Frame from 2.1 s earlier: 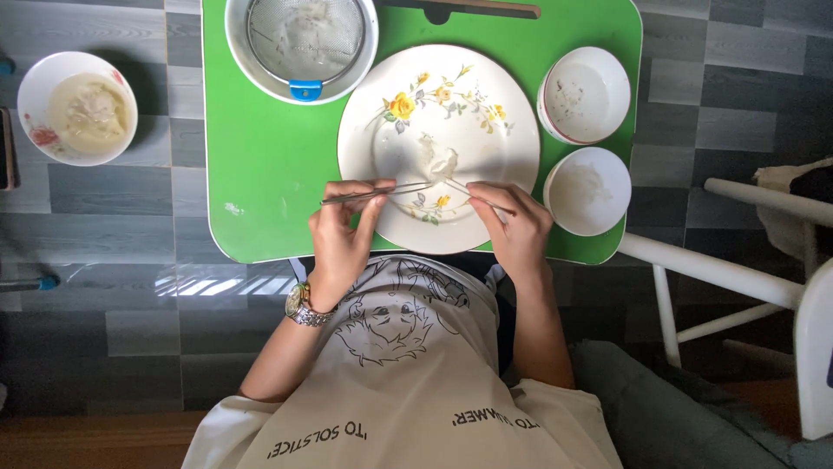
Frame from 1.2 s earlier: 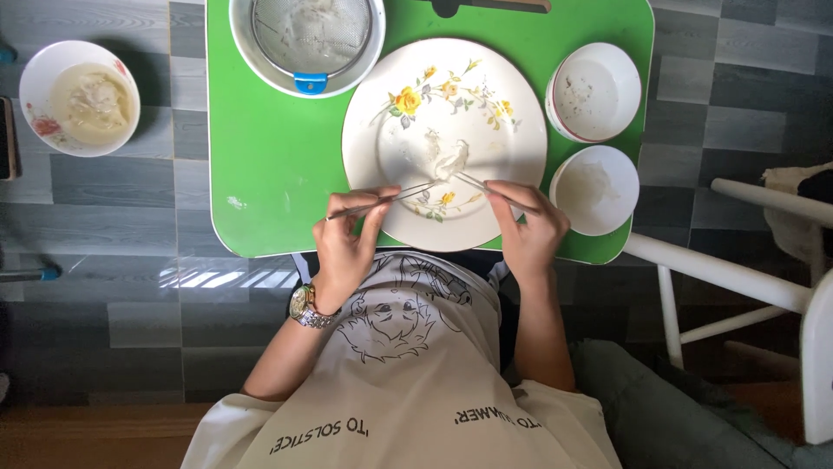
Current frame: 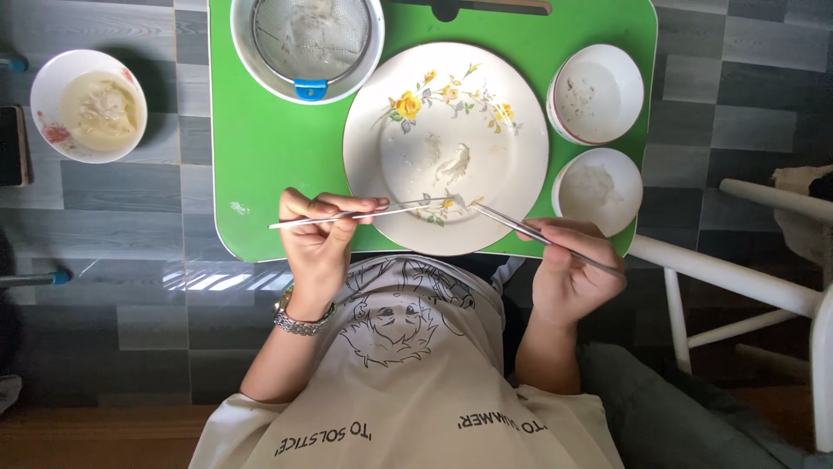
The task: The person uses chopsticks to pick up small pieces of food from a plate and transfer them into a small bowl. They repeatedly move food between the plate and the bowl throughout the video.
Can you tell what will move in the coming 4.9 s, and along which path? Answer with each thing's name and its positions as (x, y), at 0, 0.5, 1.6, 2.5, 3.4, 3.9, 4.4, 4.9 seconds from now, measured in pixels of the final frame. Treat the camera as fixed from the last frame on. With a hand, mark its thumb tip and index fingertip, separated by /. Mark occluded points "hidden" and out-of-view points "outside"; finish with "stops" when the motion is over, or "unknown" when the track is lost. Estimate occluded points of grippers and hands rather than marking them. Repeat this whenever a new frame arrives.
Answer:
metal tweezers: (358, 215) (368, 200) (376, 216) (377, 214) (358, 211) (410, 227) (450, 196) (423, 228)
metal tweezers: (547, 240) (536, 257) (507, 278) (516, 270) (637, 224) (649, 214) (630, 218) (614, 218)
small white shred of food: (456, 201) (432, 224) (410, 270) (417, 268) (557, 175) (574, 170) (556, 175) (542, 179)
left hand: (345, 215)/(326, 213) (345, 193)/(346, 183) (364, 202)/(369, 188) (363, 201)/(368, 189) (300, 244)/(340, 241) (396, 266)/(366, 297) (443, 228)/(435, 238) (419, 239)/(425, 230)
right hand: (553, 249)/(547, 233) (561, 275)/(548, 255) (525, 296)/(509, 275) (550, 285)/(534, 269) (641, 230)/(640, 215) (650, 215)/(652, 202) (632, 216)/(629, 202) (614, 216)/(610, 204)

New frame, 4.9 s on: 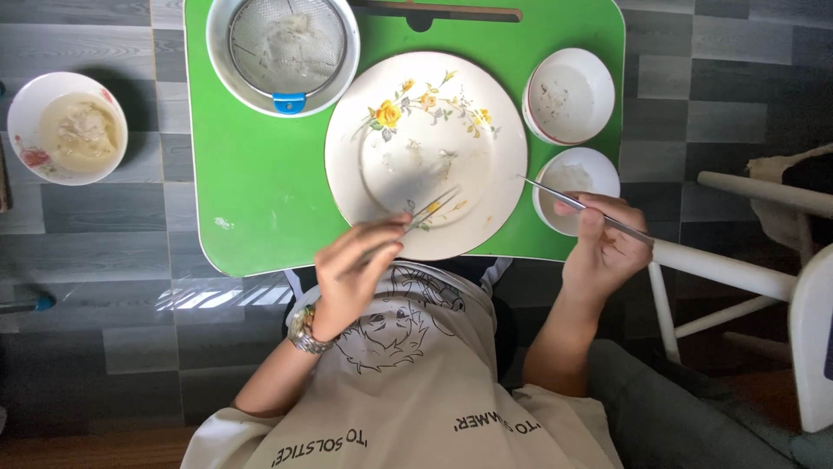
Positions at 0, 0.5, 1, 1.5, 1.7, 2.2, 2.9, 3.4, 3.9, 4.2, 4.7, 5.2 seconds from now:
metal tweezers: (404, 231) (402, 206) (403, 207) (399, 203) (400, 202) (403, 206) (400, 203) (405, 203) (402, 204) (398, 200) (399, 198) (409, 191)
metal tweezers: (588, 211) (572, 206) (567, 207) (567, 208) (569, 209) (573, 207) (576, 207) (575, 207) (572, 209) (572, 208) (593, 202) (592, 211)
small white shred of food: (518, 177) (497, 176) (493, 179) (492, 179) (494, 180) (497, 186) (498, 181) (500, 184) (498, 184) (496, 181) (519, 166) (513, 177)
left hand: (400, 242)/(406, 233) (402, 216)/(396, 198) (404, 213)/(397, 204) (399, 210)/(390, 199) (398, 210)/(390, 199) (399, 211)/(390, 206) (393, 207)/(384, 200) (400, 208)/(390, 201) (396, 206)/(386, 203) (390, 202)/(378, 201) (393, 200)/(381, 197) (404, 195)/(392, 185)
right hand: (587, 210)/(584, 198) (571, 206)/(566, 195) (564, 207)/(560, 199) (566, 205)/(561, 198) (570, 207)/(561, 200) (581, 204)/(567, 202) (582, 203)/(571, 201) (577, 203)/(566, 201) (575, 205)/(567, 201) (574, 205)/(565, 198) (598, 200)/(588, 191) (592, 209)/(584, 198)

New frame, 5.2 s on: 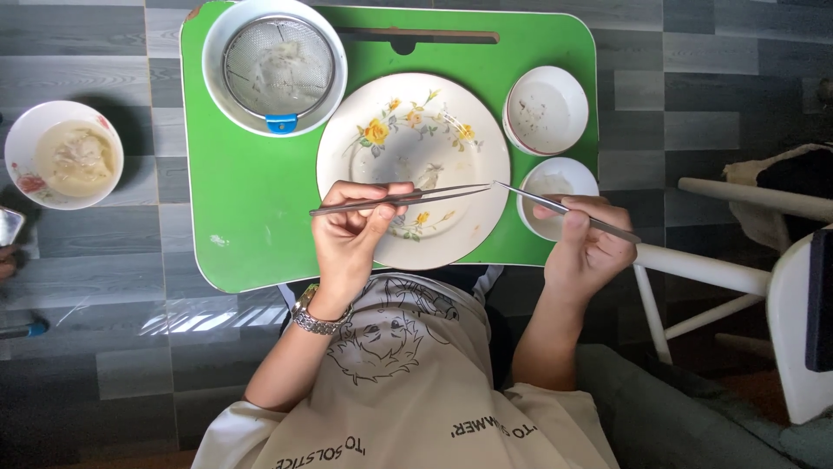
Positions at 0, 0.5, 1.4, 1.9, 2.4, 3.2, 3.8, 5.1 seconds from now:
metal tweezers: (398, 199) (400, 202) (395, 203) (404, 204) (492, 190) (540, 207) (366, 217) (333, 236)
metal tweezers: (569, 212) (563, 213) (559, 214) (612, 109) (632, 101) (668, 191) (534, 241) (501, 219)
left hand: (394, 203)/(383, 195) (395, 205)/(384, 196) (389, 205)/(376, 203) (400, 206)/(388, 205) (495, 196)/(494, 192) (544, 213)/(545, 206) (331, 218)/(347, 218) (330, 249)/(322, 252)
right hand: (568, 210)/(561, 201) (557, 210)/(552, 204) (554, 210)/(551, 203) (605, 102)/(599, 109) (626, 96)/(619, 106) (661, 183)/(656, 177) (547, 259)/(532, 252) (513, 223)/(508, 202)

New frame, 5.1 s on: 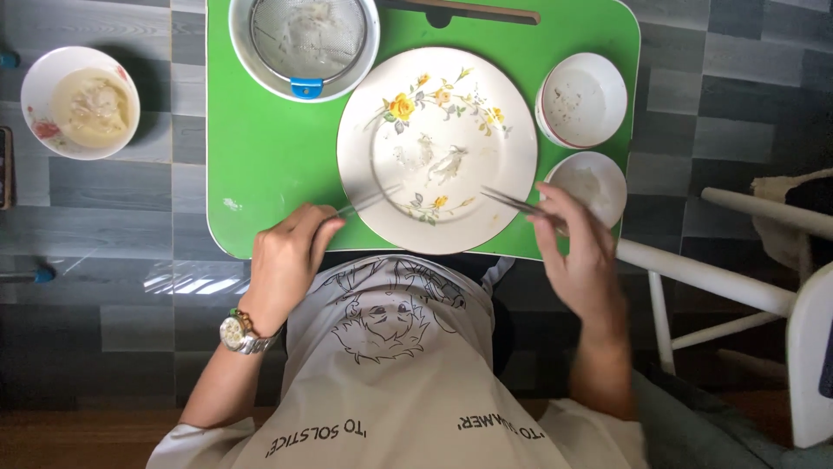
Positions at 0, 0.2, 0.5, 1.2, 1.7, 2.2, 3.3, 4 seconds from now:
metal tweezers: (349, 210) (323, 200) (319, 194) (353, 181) (328, 177) (327, 163) (385, 182) (386, 187)
metal tweezers: (527, 208) (514, 171) (477, 152) (485, 145) (600, 151) (640, 181) (469, 157) (624, 106)
left hand: (344, 223)/(336, 226) (327, 208)/(317, 215) (319, 203)/(308, 209) (344, 196)/(331, 199) (315, 186)/(317, 194) (299, 179)/(311, 197) (381, 190)/(364, 199) (382, 195)/(367, 203)
right hand: (539, 214)/(536, 191) (513, 169)/(517, 171) (486, 137)/(473, 147) (490, 133)/(489, 147) (599, 148)/(599, 151) (636, 179)/(640, 181) (474, 150)/(468, 161) (621, 101)/(624, 105)

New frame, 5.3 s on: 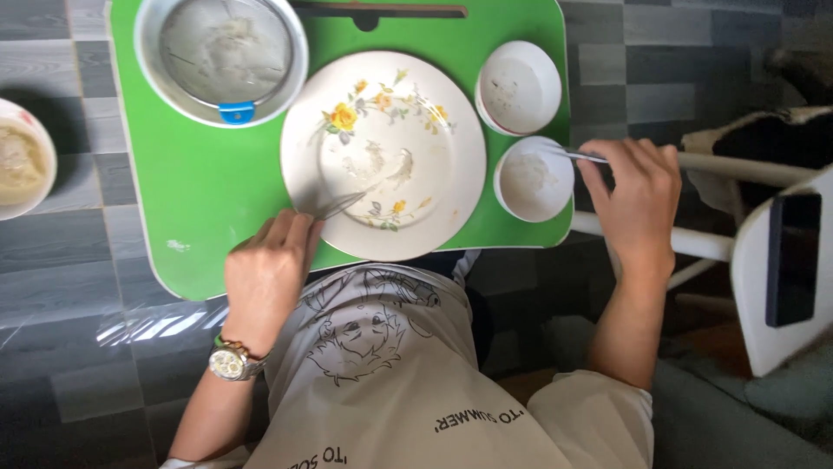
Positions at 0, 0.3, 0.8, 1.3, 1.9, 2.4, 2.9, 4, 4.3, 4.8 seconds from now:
metal tweezers: (323, 214) (326, 213) (308, 219) (306, 224) (307, 222) stops
metal tweezers: (586, 156) (574, 175) (539, 203) (402, 199) (397, 197) (397, 198) (395, 198) (394, 196) (392, 195) (422, 191)
left hand: (322, 222)/(308, 230) (322, 221)/(309, 229) (308, 229)/(288, 241) (300, 231)/(289, 235) (303, 228)/(292, 236) (303, 229)/(292, 237) (300, 224)/(288, 237) stops
right hand: (579, 155)/(584, 150) (570, 176)/(574, 173) (532, 200)/(535, 194) (399, 202)/(398, 198) (395, 200)/(394, 196) (398, 199)/(397, 198) (396, 201)/(394, 197) (393, 197)/(391, 193) (392, 196)/(390, 194) (426, 188)/(424, 189)

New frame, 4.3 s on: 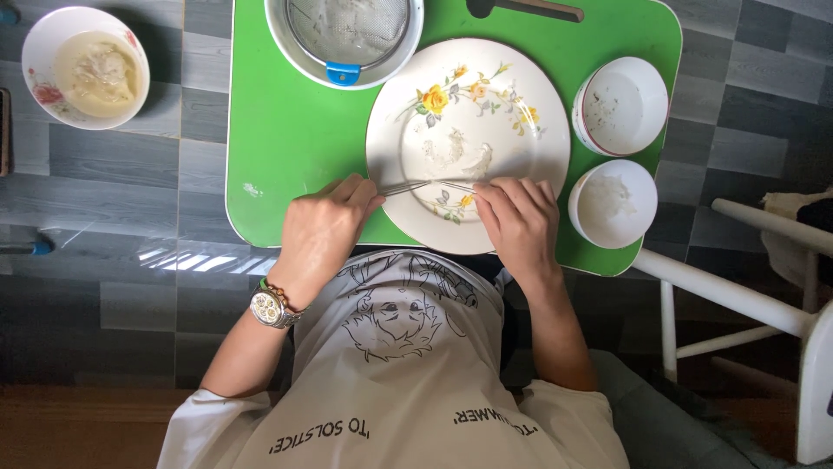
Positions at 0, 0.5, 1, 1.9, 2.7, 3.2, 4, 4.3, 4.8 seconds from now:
metal tweezers: (385, 191) (385, 191) (388, 193) (382, 196) (382, 196) (382, 197) (383, 193) (385, 194) (364, 178)
metal tweezers: (478, 189) (511, 191) (666, 123) (481, 191) (478, 189) (484, 187) (673, 134) (679, 124) (717, 148)
left hand: (378, 199)/(365, 208) (378, 199)/(363, 208) (386, 201)/(367, 206) (365, 203)/(367, 210) (360, 202)/(366, 211) (359, 202)/(367, 210) (381, 204)/(364, 204) (378, 208)/(360, 205) (357, 197)/(344, 187)
right hand: (477, 190)/(476, 187) (515, 189)/(513, 189) (663, 120)/(667, 125) (481, 190)/(478, 187) (479, 187)/(476, 185) (484, 185)/(484, 186) (669, 132)/(673, 144) (672, 116)/(681, 124) (700, 149)/(707, 138)

